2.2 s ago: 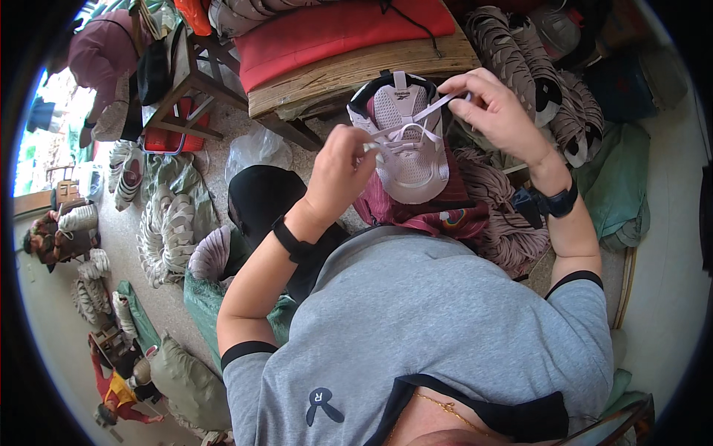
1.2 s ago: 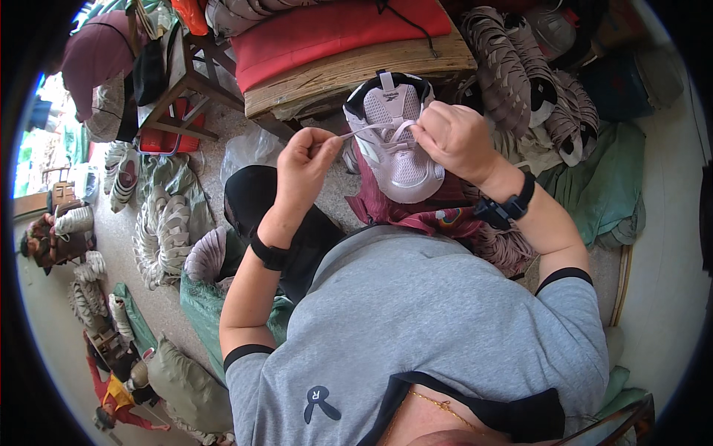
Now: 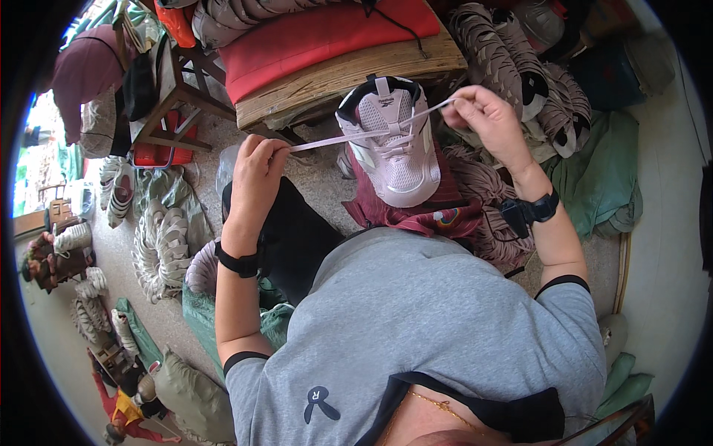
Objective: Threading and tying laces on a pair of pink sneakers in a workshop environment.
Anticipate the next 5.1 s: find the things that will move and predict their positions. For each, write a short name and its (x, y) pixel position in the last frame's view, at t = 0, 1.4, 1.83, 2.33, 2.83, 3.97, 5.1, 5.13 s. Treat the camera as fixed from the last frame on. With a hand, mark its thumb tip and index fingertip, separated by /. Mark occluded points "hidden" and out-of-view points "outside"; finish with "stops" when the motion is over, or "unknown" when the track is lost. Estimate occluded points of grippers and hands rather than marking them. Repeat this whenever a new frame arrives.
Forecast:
pink sneaker upper: (393, 142) (415, 133) (400, 141) (388, 192) (344, 196) (395, 169) (393, 140) (393, 141)
pink shoelace: (384, 133) hidden hidden hidden (448, 176) (279, 87) (396, 139) (395, 140)
left hand: (286, 153)/(284, 145) (402, 115)/(394, 111) (426, 106)/(421, 113) (419, 119)/(402, 110) (498, 211)/(498, 187) (98, 125)/(150, 64) (359, 148)/(366, 153) (360, 149)/(366, 155)
right hand: (456, 103)/(448, 107) (421, 102)/(424, 104) (425, 98)/(416, 99) (313, 75)/(329, 80) (496, 187)/(476, 177) (376, 54)/(355, 66) (436, 130)/(432, 126) (436, 130)/(433, 128)

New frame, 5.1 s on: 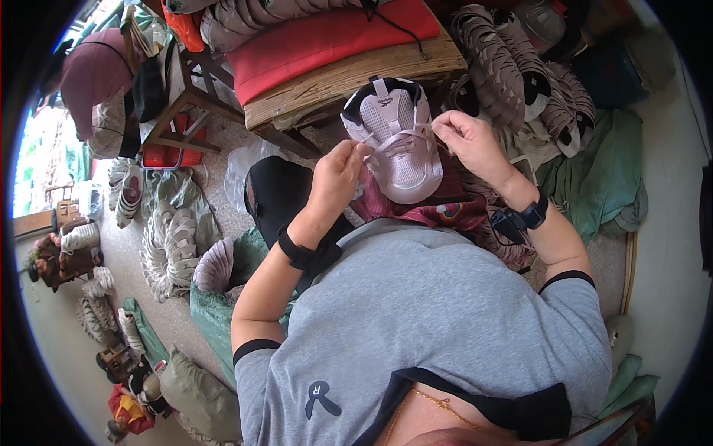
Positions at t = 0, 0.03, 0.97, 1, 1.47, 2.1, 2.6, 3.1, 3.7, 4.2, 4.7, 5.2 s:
pink sneaker upper: (396, 140) (396, 141) (395, 136) (391, 136) (402, 146) (404, 150) (410, 155) (398, 146) (401, 145) (400, 143) (400, 144) (401, 149)
pink shoelace: (399, 139) (398, 140) (396, 135) (393, 133) (404, 144) (411, 136) (425, 126) (388, 119) (399, 140) (398, 136) (397, 136) (387, 145)
left hand: (363, 148)/(370, 153) (364, 149)/(370, 155) (366, 144)/(357, 146) (367, 146)/(356, 144) (381, 147)/(376, 138) (404, 110)/(397, 107) (421, 119)/(419, 116) (381, 101)/(377, 99) (385, 134)/(382, 124) (387, 133)/(382, 123) (385, 135)/(382, 126) (368, 128)/(367, 122)
right hand: (437, 129)/(433, 126) (437, 130)/(434, 128) (425, 123)/(432, 121) (424, 124)/(431, 122) (426, 127)/(422, 123) (434, 127)/(413, 113) (439, 119)/(430, 107) (395, 110)/(387, 107) (410, 126)/(411, 120) (409, 123)/(412, 117) (414, 119)/(414, 116) (389, 119)/(381, 116)

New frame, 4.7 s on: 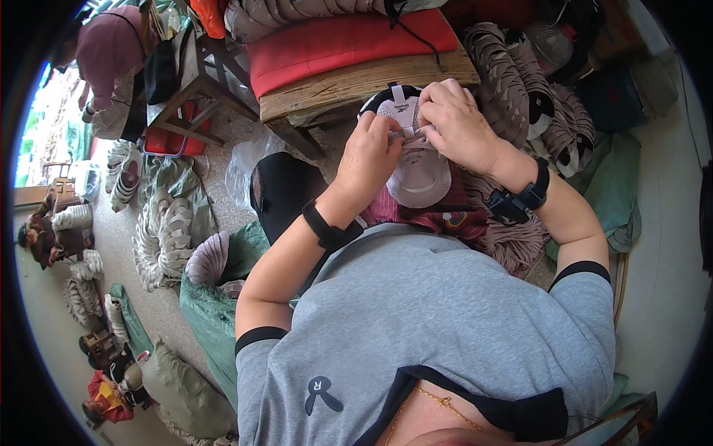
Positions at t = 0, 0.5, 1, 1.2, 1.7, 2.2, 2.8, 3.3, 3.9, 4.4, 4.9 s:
pink sneaker upper: (412, 151) (414, 155) (418, 130) (419, 131) (423, 132) (417, 154) (413, 149) stops
pink shoelace: (410, 143) (401, 149) (431, 142) (420, 144) (440, 137) (416, 141) (419, 131) (414, 131) (400, 135) (407, 140) (407, 144)
left hand: (398, 140)/(396, 131) (384, 132)/(383, 126) (390, 149)/(389, 135) (397, 154)/(392, 128) (406, 138)/(413, 121) (402, 135)/(412, 115) (395, 150)/(390, 146) (300, 119)/(294, 112) (373, 142)/(369, 127) (386, 135)/(382, 126) (375, 138)/(368, 133)
right hand: (428, 128)/(428, 125) (405, 125)/(398, 121) (342, 221)/(341, 222) (355, 245)/(357, 247) (382, 231)/(375, 230) (427, 133)/(430, 125) (451, 105)/(452, 102) (552, 91)/(555, 83) (428, 148)/(442, 147) (436, 139)/(440, 129) (437, 146)/(442, 134)

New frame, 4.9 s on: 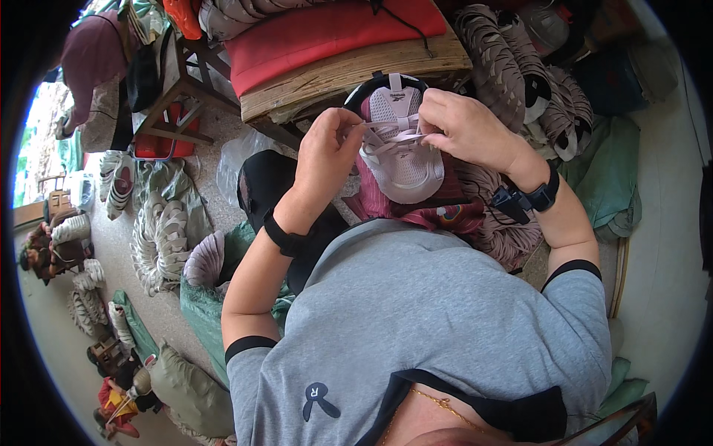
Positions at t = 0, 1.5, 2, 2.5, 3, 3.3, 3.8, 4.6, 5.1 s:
pink shoelace: (396, 136) (399, 130) (398, 130) (395, 129) (397, 128) (402, 131) (413, 126) (399, 132) (397, 132)
left hand: (362, 130)/(354, 126) (322, 122)/(348, 124) (341, 145)/(330, 143) (189, 150)/(194, 142) (155, 163)/(161, 156) (372, 145)/(369, 141) (367, 136)/(364, 128) (357, 138)/(360, 138) (358, 135)/(353, 146)
right hand: (428, 136)/(432, 124) (441, 130)/(440, 117) (436, 110)/(441, 120) (485, 96)/(480, 102) (566, 106)/(561, 98) (493, 87)/(486, 72) (592, 75)/(588, 68) (449, 99)/(441, 93) (429, 117)/(427, 119)

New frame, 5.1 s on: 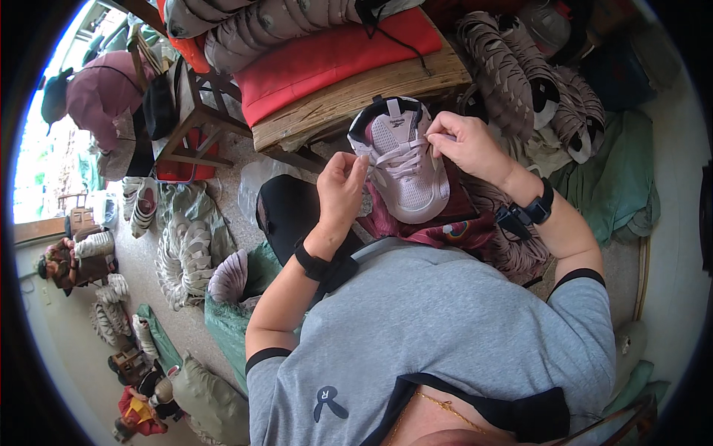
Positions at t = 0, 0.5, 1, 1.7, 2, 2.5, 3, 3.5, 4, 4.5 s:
pink sneaker upper: (403, 159) (404, 162) (404, 157) (413, 157) (380, 198) (387, 172) (400, 165) stops
pink shoelace: (401, 154) (400, 159) (402, 153) (416, 146) (397, 174) (373, 153) (390, 155) (395, 147) stops
left hand: (365, 158)/(362, 169) (370, 162)/(357, 169) (367, 149)/(361, 136) (390, 135)/(390, 132) (401, 122)/(416, 132) (323, 113)/(341, 96) (316, 121)/(319, 96) (310, 134)/(320, 130) (349, 155)/(350, 158) (360, 147)/(354, 148)
right hand: (430, 137)/(429, 139) (428, 146)/(424, 139) (432, 130)/(423, 118) (428, 123)/(435, 121) (379, 85)/(395, 108) (365, 74)/(353, 75) (427, 67)/(413, 59) (434, 89)/(422, 90) (434, 128)/(440, 126) (423, 127)/(425, 122)

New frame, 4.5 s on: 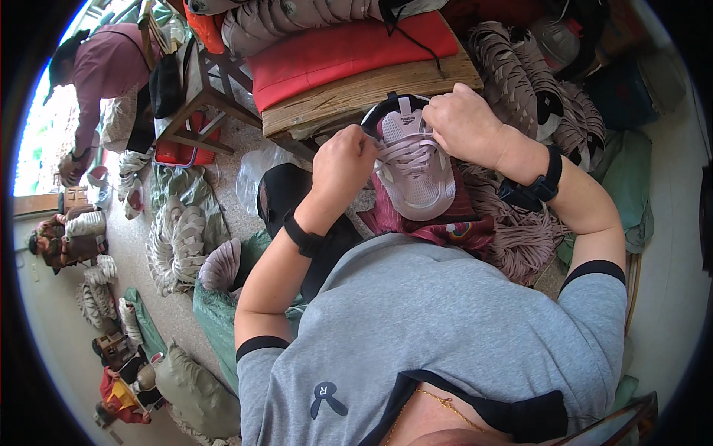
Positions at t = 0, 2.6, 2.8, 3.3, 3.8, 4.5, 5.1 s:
pink sneaker upper: (412, 159) (415, 158) (413, 158) (408, 160) (408, 171) (419, 188) (419, 188)
pink shoelace: (408, 148) (397, 154) (391, 154) (399, 157) (398, 184) (422, 202) (422, 202)
unlaced pink sneaker upper: hidden hidden hidden (345, 194) (294, 162) (318, 113) (384, 98)
left hand: (370, 142)/(363, 142) (384, 186)/(383, 178) (395, 182)/(395, 176) (346, 186)/(343, 190) (322, 187)/(316, 191) (292, 158)/(288, 151) (361, 144)/(351, 102)
right hand: (434, 128)/(436, 123) (428, 106)/(424, 105) (428, 108)/(428, 109) (424, 108)/(422, 102) (409, 124)/(404, 114) (355, 90)/(341, 86) (415, 48)/(384, 62)

